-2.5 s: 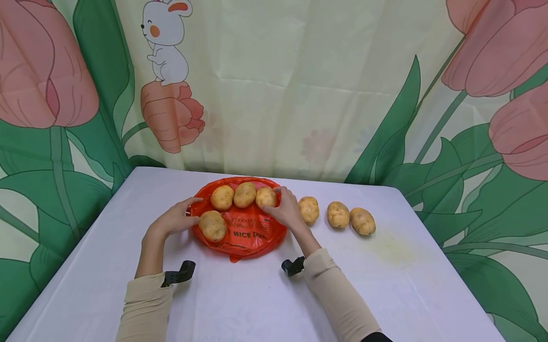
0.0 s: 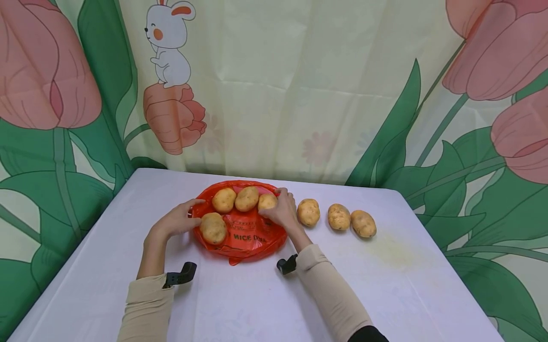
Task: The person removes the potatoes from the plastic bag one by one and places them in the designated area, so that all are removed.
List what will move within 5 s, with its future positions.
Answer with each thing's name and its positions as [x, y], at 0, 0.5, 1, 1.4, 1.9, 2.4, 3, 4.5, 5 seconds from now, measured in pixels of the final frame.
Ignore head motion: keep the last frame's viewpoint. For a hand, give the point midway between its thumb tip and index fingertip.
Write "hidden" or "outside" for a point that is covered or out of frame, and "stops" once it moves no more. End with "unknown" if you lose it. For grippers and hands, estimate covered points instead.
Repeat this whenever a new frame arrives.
light yellow potato: [268, 204] [268, 209] [269, 209] [272, 212] [277, 217] [283, 225] [297, 232] [310, 244] [311, 246]
right hand: [270, 202] [270, 207] [271, 208] [274, 212] [280, 218] [286, 224] [301, 232] [314, 243] [310, 232]

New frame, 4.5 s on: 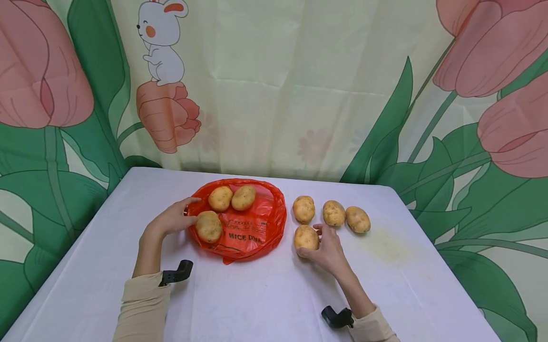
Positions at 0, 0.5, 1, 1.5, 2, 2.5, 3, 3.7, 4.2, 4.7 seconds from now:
right hand: [310, 239] [305, 228] [287, 224] [268, 220] [244, 224] [226, 228] [216, 227] stops

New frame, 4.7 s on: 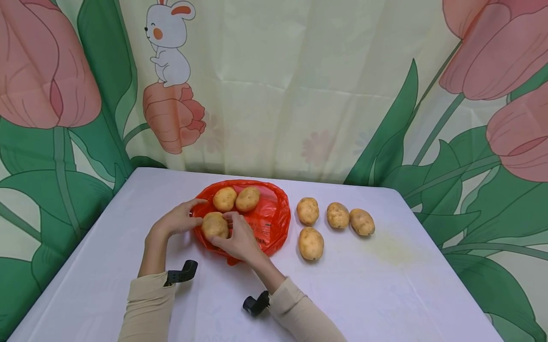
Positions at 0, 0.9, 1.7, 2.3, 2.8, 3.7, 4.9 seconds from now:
large brownish potato: [215, 227] [231, 234] [251, 236] [271, 232] [291, 231] [330, 230] [340, 243]
right hand: [218, 228] [235, 235] [257, 239] [277, 236] [298, 235] [337, 232] [348, 244]

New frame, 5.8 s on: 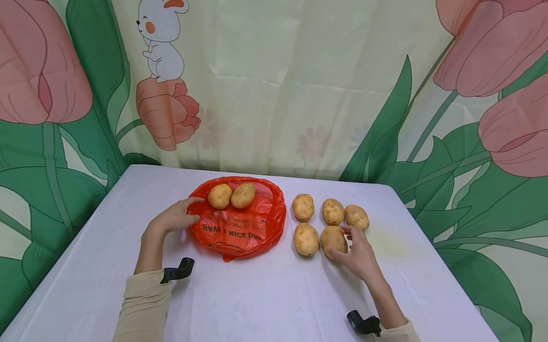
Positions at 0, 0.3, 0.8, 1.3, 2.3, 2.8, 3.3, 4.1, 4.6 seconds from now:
right hand: [339, 240] [337, 233] [323, 223] [301, 215] [265, 209] [255, 206] [246, 198] [237, 195] [241, 197]

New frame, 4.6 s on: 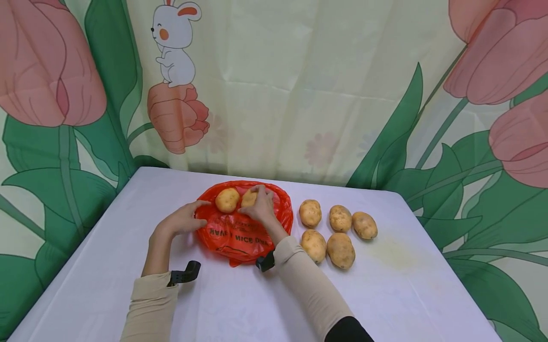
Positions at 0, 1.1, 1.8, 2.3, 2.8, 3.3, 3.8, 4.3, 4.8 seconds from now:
oval golden potato: [251, 199] [255, 202] [258, 212] [270, 218] [282, 220] [297, 222] [315, 224] [326, 224] [339, 225]
right hand: [248, 201] [252, 204] [256, 218] [267, 224] [281, 227] [297, 227] [315, 229] [327, 229] [340, 230]

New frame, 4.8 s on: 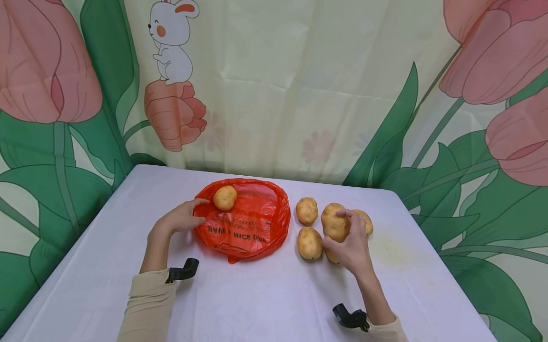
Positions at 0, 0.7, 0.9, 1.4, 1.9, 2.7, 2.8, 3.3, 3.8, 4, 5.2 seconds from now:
oval golden potato: [336, 222] [354, 228] [359, 229] [364, 238] [368, 243] [366, 248] stops
right hand: [337, 228] [355, 232] [360, 234] [365, 241] [370, 246] [369, 250] [368, 250] [368, 250] [365, 243] [360, 238] [320, 216]

